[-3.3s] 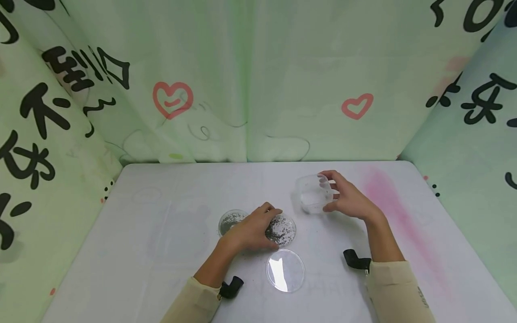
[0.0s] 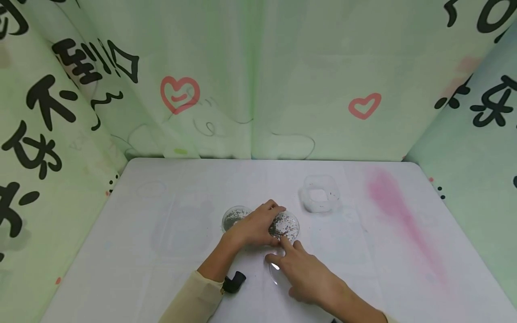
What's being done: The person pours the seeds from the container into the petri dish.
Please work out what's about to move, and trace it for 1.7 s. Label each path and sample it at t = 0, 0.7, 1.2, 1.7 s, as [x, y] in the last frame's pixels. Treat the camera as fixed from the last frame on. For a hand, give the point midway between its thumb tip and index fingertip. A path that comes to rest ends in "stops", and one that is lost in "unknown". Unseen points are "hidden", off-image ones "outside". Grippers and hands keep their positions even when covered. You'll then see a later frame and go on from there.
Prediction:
clear round petri dish lid: [288, 268] [289, 270] [298, 248] [292, 225]
right hand: [289, 274] [292, 273] [301, 250] [297, 224]

